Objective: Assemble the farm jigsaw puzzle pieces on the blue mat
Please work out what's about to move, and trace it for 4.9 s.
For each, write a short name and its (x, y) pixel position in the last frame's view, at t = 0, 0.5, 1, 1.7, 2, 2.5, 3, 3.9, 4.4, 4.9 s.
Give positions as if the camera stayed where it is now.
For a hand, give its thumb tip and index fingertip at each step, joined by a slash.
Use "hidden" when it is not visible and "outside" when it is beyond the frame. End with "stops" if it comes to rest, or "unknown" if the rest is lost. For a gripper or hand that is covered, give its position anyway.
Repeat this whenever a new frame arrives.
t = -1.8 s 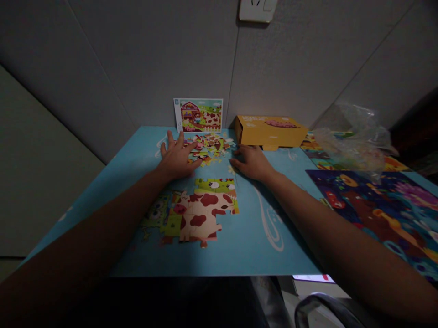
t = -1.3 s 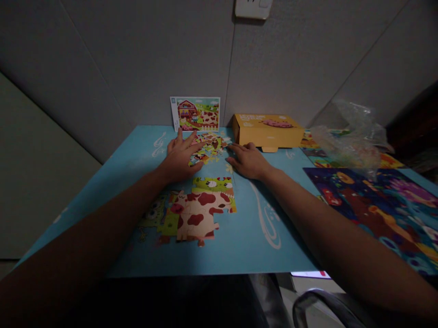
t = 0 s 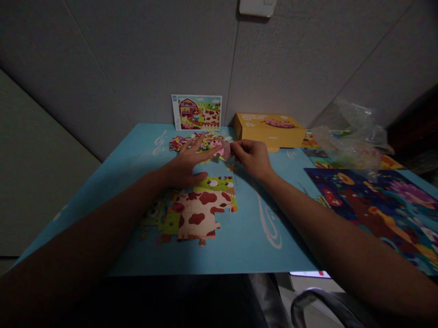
pink and maroon puzzle piece: (223, 149) (189, 126) (217, 153) (226, 159) (225, 159) hidden hidden hidden (229, 158) (229, 158)
cow-patterned puzzle piece: hidden (185, 165) (186, 165) (187, 164) (184, 164) (188, 156) (213, 157) (222, 171) (231, 207) (229, 223)
left hand: (203, 173)/(218, 148) (186, 136)/(188, 123) (210, 159)/(216, 144) (190, 157)/(177, 153) (197, 170)/(178, 158) (197, 161)/(189, 159) (209, 163)/(210, 147) (214, 178)/(212, 180) (213, 189)/(203, 196) (215, 209)/(211, 213)
right hand: (232, 144)/(230, 155) (221, 163)/(226, 172) (220, 161)/(211, 150) (225, 161)/(225, 160) (225, 160)/(225, 160) (223, 158)/(223, 156) (219, 159)/(220, 164) (219, 158)/(230, 167) (226, 197)/(238, 199) (224, 215)/(236, 213)

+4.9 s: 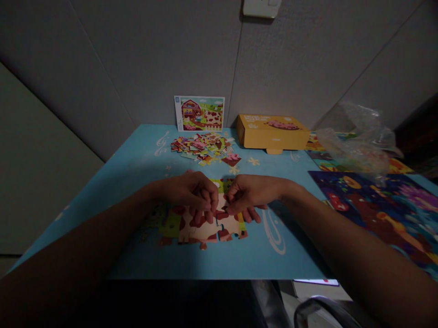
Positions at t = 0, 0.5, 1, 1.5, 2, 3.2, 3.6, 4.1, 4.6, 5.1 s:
left hand: (217, 212)/(213, 216) (217, 213)/(215, 217) (214, 216)/(219, 216) (213, 216)/(218, 216) (215, 216)/(218, 215) (194, 148)/(192, 151) (176, 139)/(178, 140) (183, 152)/(183, 143) (184, 152)/(184, 146) (183, 146)/(182, 145)
right hand: (226, 217)/(239, 217) (227, 220)/(241, 214) (238, 223)/(252, 214) (233, 223)/(234, 224) (229, 238)/(231, 240) (224, 209)/(228, 211) (223, 210)/(235, 206) (229, 199)/(239, 197) (230, 193)/(241, 190) (230, 193)/(240, 190)

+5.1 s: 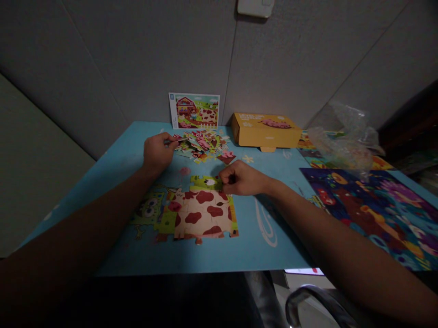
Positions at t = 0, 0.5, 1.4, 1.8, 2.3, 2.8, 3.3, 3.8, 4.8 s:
red, cream and purple puzzle piece: (179, 139) (186, 130) (212, 153) (212, 151) (227, 148) (224, 153) (224, 154) hidden hidden
red barn roof puzzle piece: hidden hidden hidden hidden hidden (178, 144) (175, 143) (208, 154) (211, 155)
left hand: (178, 143)/(177, 143) (175, 130)/(174, 132) (203, 161)/(208, 149) (207, 162)/(207, 143) (191, 148)/(173, 133) (190, 153)/(178, 142) (177, 147)/(171, 139) (206, 162)/(212, 142) (205, 164)/(206, 148)
right hand: (225, 189)/(234, 186) (214, 176)/(213, 173) (214, 166)/(213, 146) (216, 164)/(216, 140) (225, 154)/(231, 148) (224, 159)/(229, 153) (223, 159)/(228, 155) (211, 164)/(213, 141) (210, 165)/(217, 153)

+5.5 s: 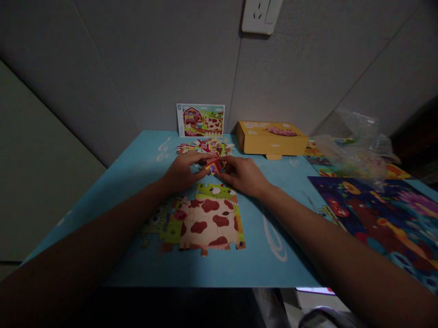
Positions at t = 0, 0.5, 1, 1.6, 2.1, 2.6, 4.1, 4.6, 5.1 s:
red barn roof puzzle piece: (214, 167) (213, 168) (213, 167) (214, 163) (232, 157) (230, 162) hidden hidden hidden
green, white and brown puzzle piece: hidden hidden hidden hidden hidden (188, 152) (216, 167) stops
left hand: (208, 170)/(214, 158) (208, 170)/(214, 156) (204, 167)/(211, 153) (203, 164)/(210, 154) (183, 151)/(182, 145) (188, 157)/(183, 154) (208, 173)/(214, 155) stops
right hand: (220, 175)/(217, 163) (222, 173)/(221, 170) (220, 173)/(220, 171) (222, 168)/(217, 165) (240, 155)/(240, 161) (236, 160)/(236, 159) (218, 181)/(216, 160) (220, 179)/(218, 159) (220, 177)/(217, 156)

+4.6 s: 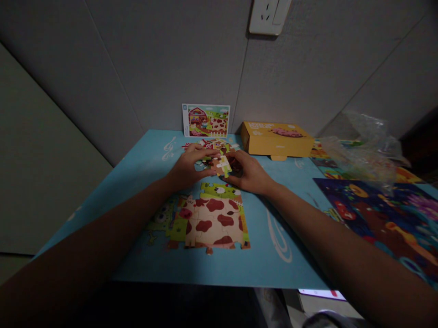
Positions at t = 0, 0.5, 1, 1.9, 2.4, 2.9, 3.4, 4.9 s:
green, white and brown puzzle piece: (222, 165) (221, 165) (219, 166) (231, 157) (235, 159) (234, 160) hidden hidden
red and white barn window puzzle piece: hidden hidden hidden (187, 146) (187, 147) (180, 147) (215, 165) (231, 159)
left hand: (215, 173)/(218, 153) (216, 172)/(219, 154) (215, 172)/(220, 154) (171, 137)/(171, 140) (183, 144)/(185, 137) (188, 150)/(182, 140) (218, 168)/(222, 159) (208, 162)/(202, 141)
right hand: (224, 178)/(223, 159) (225, 177)/(222, 156) (220, 185)/(216, 153) (228, 165)/(236, 154) (229, 163)/(237, 156) (231, 161)/(236, 157) (226, 166)/(221, 163) (236, 155)/(240, 152)

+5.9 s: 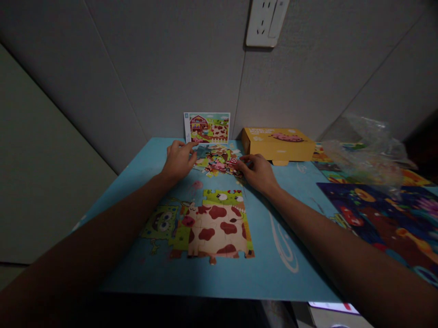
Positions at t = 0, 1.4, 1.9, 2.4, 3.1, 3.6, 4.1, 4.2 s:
red-striped yellow puzzle piece: (203, 144) (205, 148) (207, 149) (209, 151) (230, 165) (231, 161) (240, 160) (239, 160)
left hand: (195, 154)/(197, 144) (197, 153)/(199, 150) (198, 153)/(199, 151) (200, 154)/(204, 151) (222, 182)/(227, 151) (218, 178)/(224, 151) (215, 175)/(219, 152) (215, 176)/(220, 153)

